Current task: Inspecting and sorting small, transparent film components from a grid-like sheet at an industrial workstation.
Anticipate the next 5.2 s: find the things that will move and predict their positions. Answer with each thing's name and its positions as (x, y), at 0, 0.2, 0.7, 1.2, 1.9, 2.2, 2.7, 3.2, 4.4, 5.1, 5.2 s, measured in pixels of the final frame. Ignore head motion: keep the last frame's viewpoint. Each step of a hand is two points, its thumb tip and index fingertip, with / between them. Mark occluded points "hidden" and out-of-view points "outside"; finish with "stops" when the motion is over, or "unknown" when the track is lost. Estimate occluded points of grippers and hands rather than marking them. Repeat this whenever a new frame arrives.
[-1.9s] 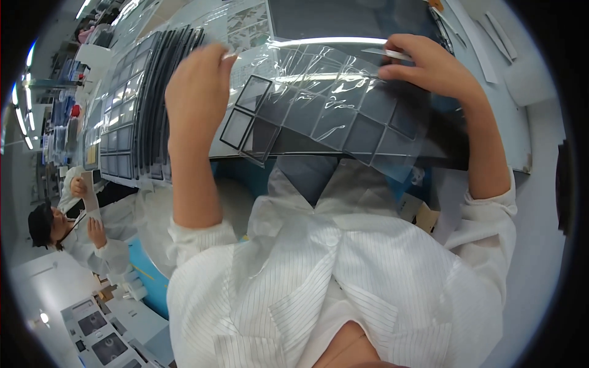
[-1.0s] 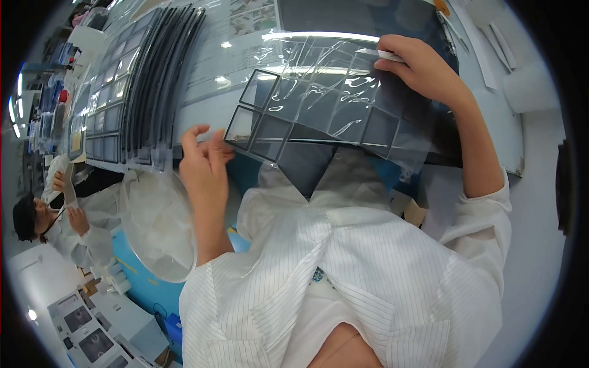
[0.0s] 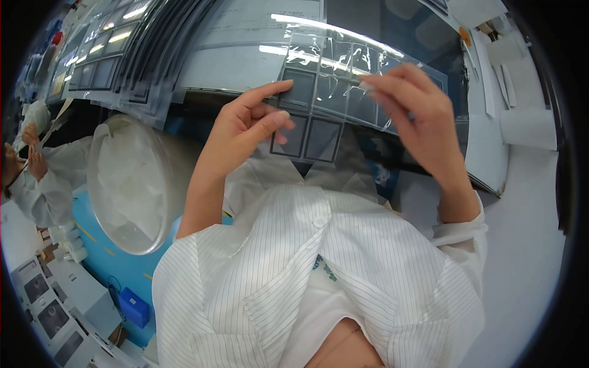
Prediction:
large clear gridded film sheet: (354, 87) (361, 85) (361, 80) (371, 75) (370, 84) (370, 84) (370, 84) (370, 84) (359, 110) (355, 119) (350, 114)
small white-handled knife: (362, 85) (321, 111) (294, 100) (351, 99) (420, 107) (427, 96) (439, 38) (430, 19) (287, 92) (324, 102) (329, 104)
film strip with two adjacent black frames: hidden hidden hidden hidden (305, 146) (357, 123) (387, 36) (387, 27) (394, 26) stops
left hand: (284, 119)/(286, 83) (291, 127)/(294, 84) (296, 129)/(297, 83) (294, 126)/(296, 83) (297, 138)/(303, 90) (337, 109)/(341, 60) (325, 40)/(328, 33) (279, 95)/(262, 82) (296, 126)/(294, 83) stops
right hand: (381, 96)/(369, 79) (341, 120)/(325, 105) (313, 117)/(301, 106) (304, 111)/(294, 104) (423, 110)/(423, 100) (414, 109)/(394, 92) (416, 37)/(414, 41) (410, 20)/(412, 20) (309, 103)/(299, 98) (328, 101)/(321, 96) (347, 103)/(341, 99)

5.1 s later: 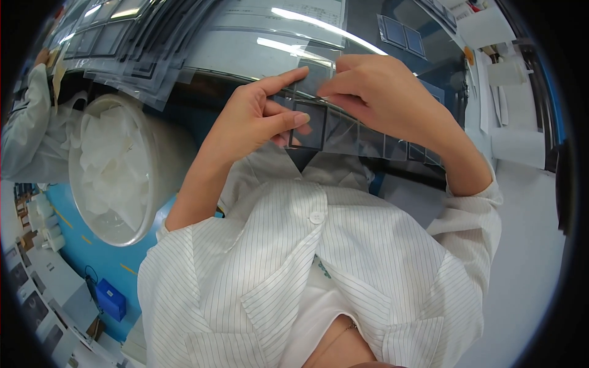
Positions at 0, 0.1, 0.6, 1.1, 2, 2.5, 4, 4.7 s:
large clear gridded film sheet: (359, 120) (355, 115) (358, 114) (357, 108) (368, 100) (369, 98) (382, 73) (355, 73)
small white-handled knife: (334, 101) (339, 103) (401, 85) (416, 78) (413, 126) (376, 140) (402, 1) (435, 78)
left hand: (304, 119)/(303, 76) (305, 120)/(302, 76) (308, 138)/(308, 89) (328, 141)/(341, 96) (351, 147)/(360, 108) (352, 150)/(358, 110) (345, 112)/(345, 66) (320, 104)/(332, 126)
right hand: (339, 100)/(333, 94) (357, 104)/(351, 99) (388, 100)/(396, 82) (399, 100)/(409, 75) (417, 137)/(414, 115) (384, 153)/(382, 137) (377, 3)/(375, 14) (428, 82)/(429, 77)

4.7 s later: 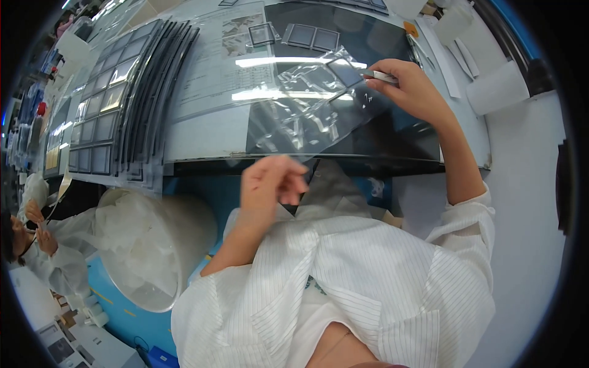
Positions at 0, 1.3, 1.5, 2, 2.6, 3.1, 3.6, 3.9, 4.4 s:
large clear gridded film sheet: (311, 106) (292, 145) (293, 145) (293, 144) (300, 146) (303, 149) (278, 166) (284, 166) (284, 164)
small white-handled knife: (379, 76) (356, 109) (361, 106) (350, 112) (344, 117) (324, 123) (264, 152) (260, 153) (259, 155)
left hand: (277, 157)/(298, 169) (303, 170)/(313, 174) (303, 170)/(313, 176) (304, 170)/(311, 172) (320, 183)/(323, 178) (243, 164)/(226, 135) (244, 174)/(238, 138) (248, 173)/(240, 137) (251, 171)/(244, 135)
right hand: (373, 85)/(375, 78) (366, 116)/(359, 108) (370, 113)/(363, 105) (362, 119)/(354, 111) (357, 123)/(349, 115) (337, 128)/(325, 120) (279, 151)/(261, 148) stops

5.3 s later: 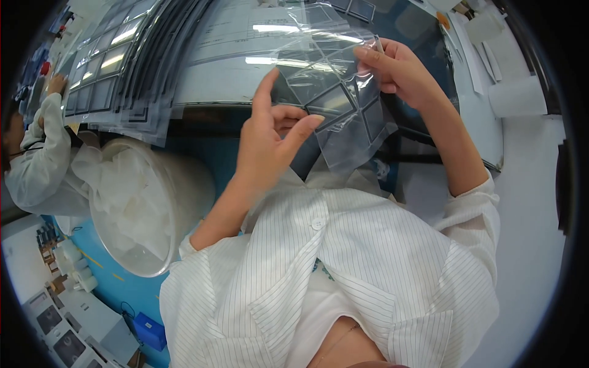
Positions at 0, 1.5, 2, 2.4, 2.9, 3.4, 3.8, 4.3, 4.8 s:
large clear gridded film sheet: (331, 83) (330, 79) (330, 90) (333, 76) (325, 67) hidden hidden hidden hidden
small white-handled knife: (378, 44) (296, 107) (359, 117) (405, 77) (435, 80) (432, 75) (385, 84) (388, 52) (373, 63)
film piece with two diagonal black frames: hidden hidden hidden (325, 149) (396, 108) (405, 101) (367, 126) (346, 108) (358, 121)
left hand: (315, 119)/(274, 75) (299, 129)/(300, 93) (298, 132)/(298, 94) (297, 144)/(295, 88) (302, 66)/(300, 49) (137, 218)/(121, 215) (298, 118)/(296, 90) (320, 121)/(313, 130) (339, 143)/(331, 151)
right hand: (359, 48)/(363, 59) (318, 113)/(306, 107) (379, 122)/(368, 115) (400, 87)/(402, 73) (415, 113)/(414, 101) (418, 99)/(416, 92) (374, 115)/(374, 107) (373, 71)/(373, 72) (370, 72)/(369, 73)

